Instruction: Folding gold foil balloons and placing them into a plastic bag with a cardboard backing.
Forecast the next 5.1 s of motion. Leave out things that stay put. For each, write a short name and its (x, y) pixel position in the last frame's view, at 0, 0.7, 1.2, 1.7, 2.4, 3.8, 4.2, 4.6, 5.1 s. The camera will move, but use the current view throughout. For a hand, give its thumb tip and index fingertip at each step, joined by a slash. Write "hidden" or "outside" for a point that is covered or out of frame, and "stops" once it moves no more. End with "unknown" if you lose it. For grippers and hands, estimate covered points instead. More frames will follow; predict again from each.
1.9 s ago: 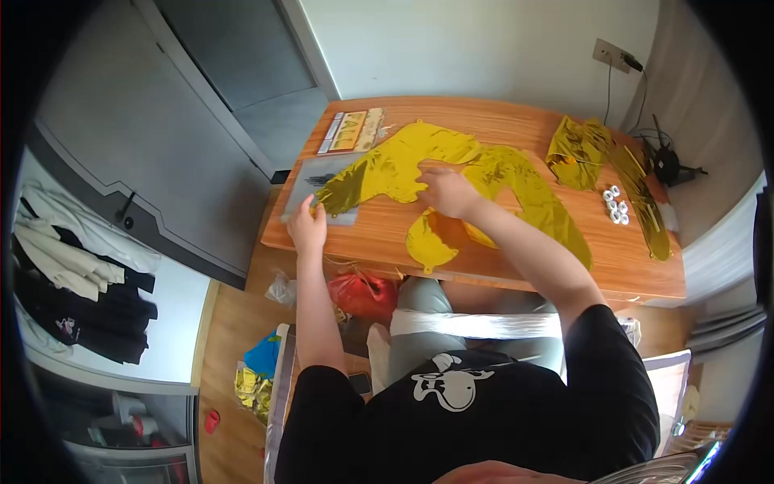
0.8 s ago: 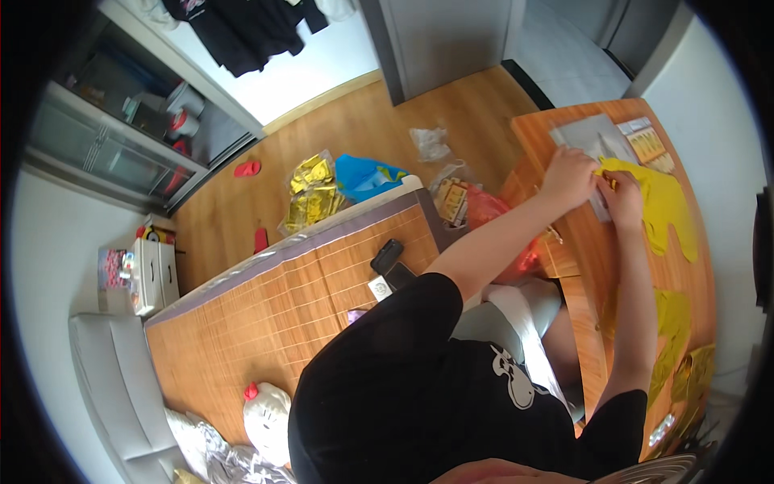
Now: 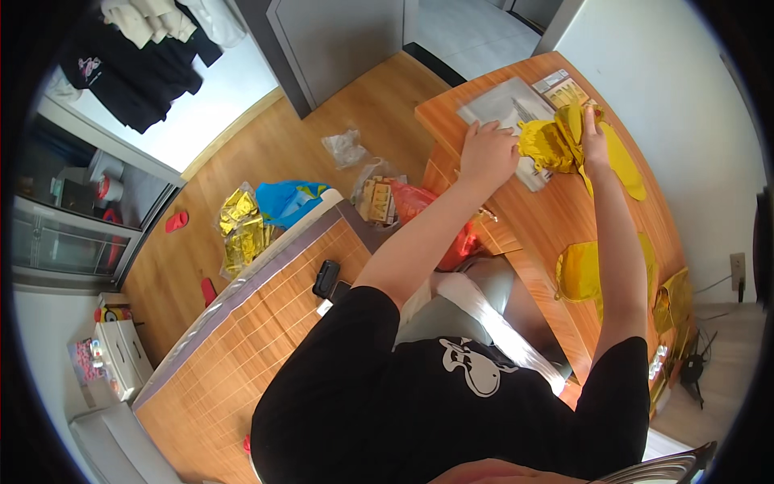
gold foil letter F balloon: (574, 139) (676, 186) (663, 227) (631, 293) (612, 281) (624, 277) stops
left hand: (514, 149)/(515, 147) (515, 146)/(517, 140) (512, 144)/(511, 141) (513, 136)/(519, 129) (562, 272)/(577, 248) (633, 282)/(635, 281) (634, 386)/(640, 383) (621, 411)/(636, 401) (624, 402)/(634, 393)
right hand: (586, 110)/(581, 116) (725, 208)/(724, 208) unknown

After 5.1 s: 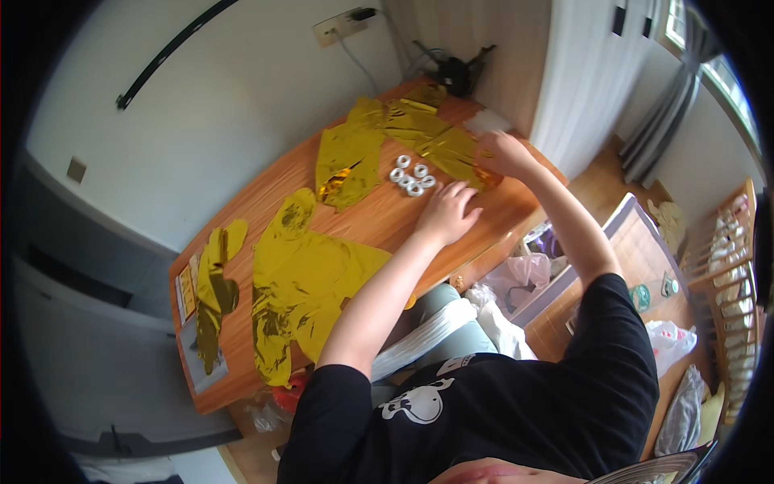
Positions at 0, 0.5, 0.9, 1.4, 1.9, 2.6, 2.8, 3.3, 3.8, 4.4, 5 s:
gold foil letter L balloon: (435, 137) (440, 136) (445, 141) (445, 139) (447, 140) (448, 132) (455, 120) outside (467, 231) (339, 243) (320, 269)
left hand: (484, 210)/(477, 189) (490, 210)/(482, 186) (485, 210)/(481, 186) (482, 209)/(474, 181) (478, 184)/(476, 175) (481, 177)/(474, 165) (480, 181)/(469, 165) (482, 167)/(462, 145) (428, 220)/(444, 170) (293, 287)/(284, 249) (293, 260)/(267, 236)
right hand: (486, 156)/(488, 153) (492, 183)/(490, 173) (484, 161)/(487, 160) (491, 182)/(484, 167) (489, 165)/(493, 163) (487, 152)/(485, 144) (477, 104)/(475, 100) outside (473, 354)/(459, 340) (340, 161)/(331, 159) (322, 178)/(326, 186)

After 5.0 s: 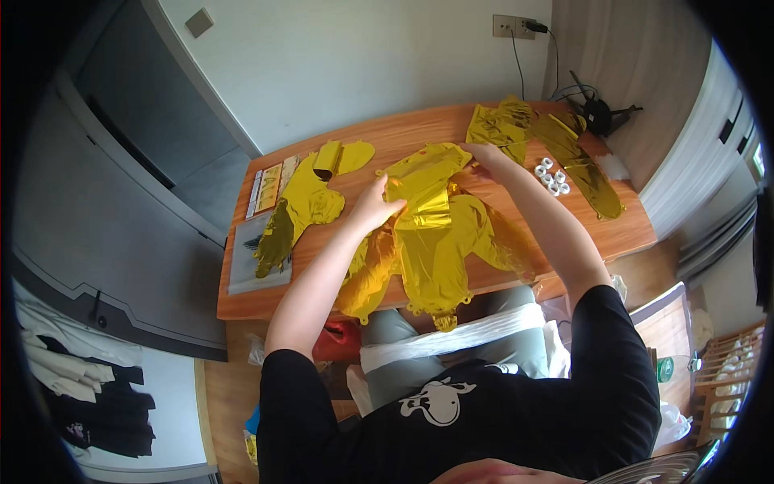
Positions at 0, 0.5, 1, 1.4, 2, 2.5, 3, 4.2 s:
left hand: (418, 201)/(396, 169) (419, 234)/(406, 186) (415, 234)/(402, 185) (393, 194)/(383, 171) (383, 238)/(375, 187) (402, 238)/(391, 183) (405, 237)/(395, 184) unknown
right hand: (474, 143)/(471, 152) (484, 214)/(481, 208) (485, 220)/(478, 212) stops

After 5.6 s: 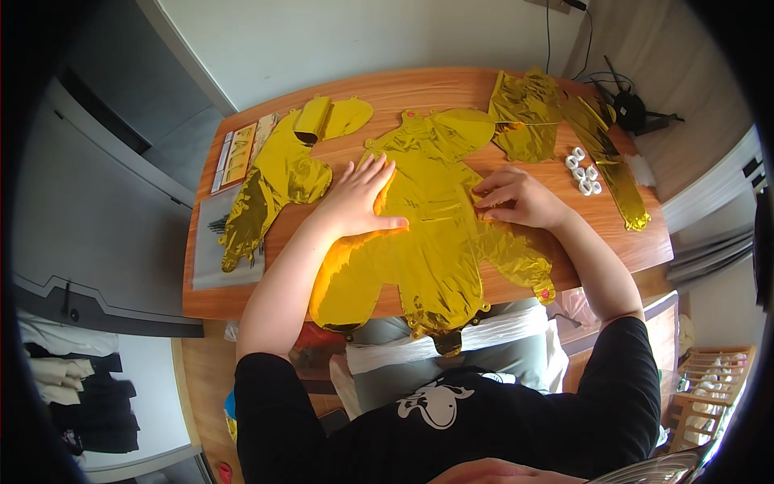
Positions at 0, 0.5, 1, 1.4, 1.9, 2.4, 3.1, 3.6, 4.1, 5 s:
right hand: (494, 217)/(484, 205) (494, 216)/(484, 206) (493, 217)/(484, 205) (494, 216)/(485, 205) (477, 121)/(504, 104) (469, 117)/(497, 98) (408, 127)/(413, 111) (421, 137)/(416, 120) (411, 143)/(414, 115) (465, 163)/(484, 142)

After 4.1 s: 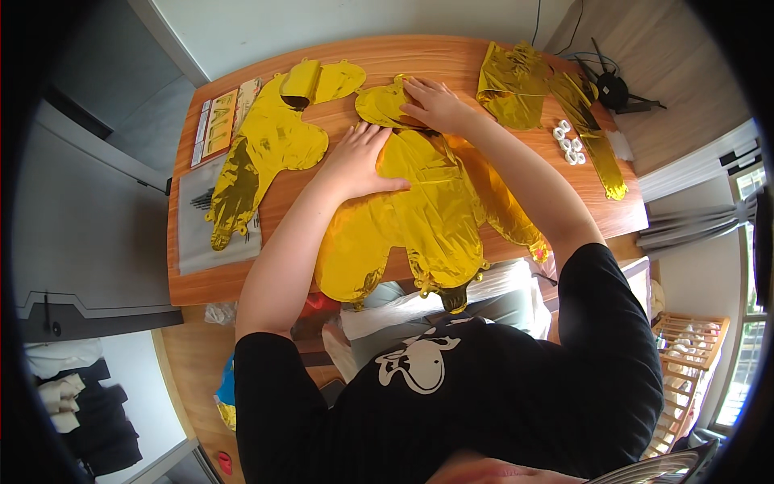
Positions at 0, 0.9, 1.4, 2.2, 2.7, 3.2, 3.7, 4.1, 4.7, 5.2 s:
gold foil letter A balloon: (499, 202) (499, 202) (510, 205) (456, 230) (446, 218) (446, 227) stops
right hand: (402, 108)/(403, 80) (458, 129)/(474, 109) (514, 219)/(528, 196) (451, 234)/(438, 220) (446, 158)/(440, 133) (431, 165)/(429, 132) (425, 164)/(431, 127) (448, 164)/(435, 132) (439, 171)/(432, 130) (422, 175)/(431, 131)

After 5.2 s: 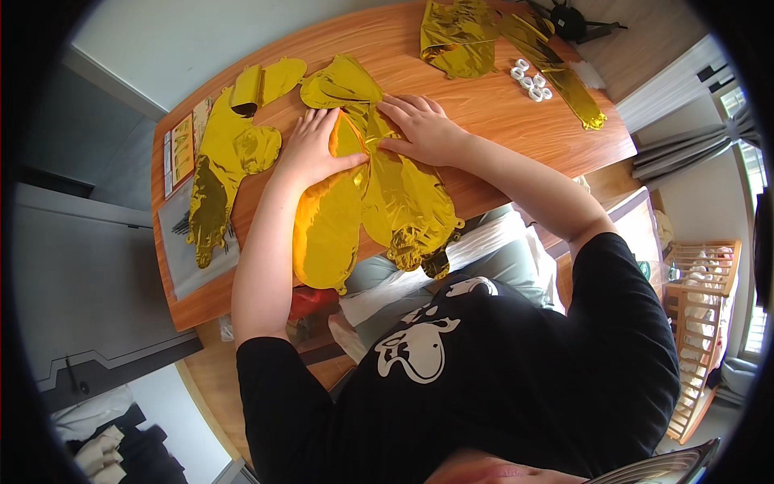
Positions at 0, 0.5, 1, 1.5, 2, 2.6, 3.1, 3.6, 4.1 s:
right hand: (381, 146)/(382, 101) (387, 131)/(385, 94) (383, 218)/(365, 200) (384, 204)/(375, 189) (387, 193)/(378, 181) (394, 122)/(379, 110) (387, 132)/(376, 122) (398, 116)/(384, 94) (389, 123)/(379, 98)

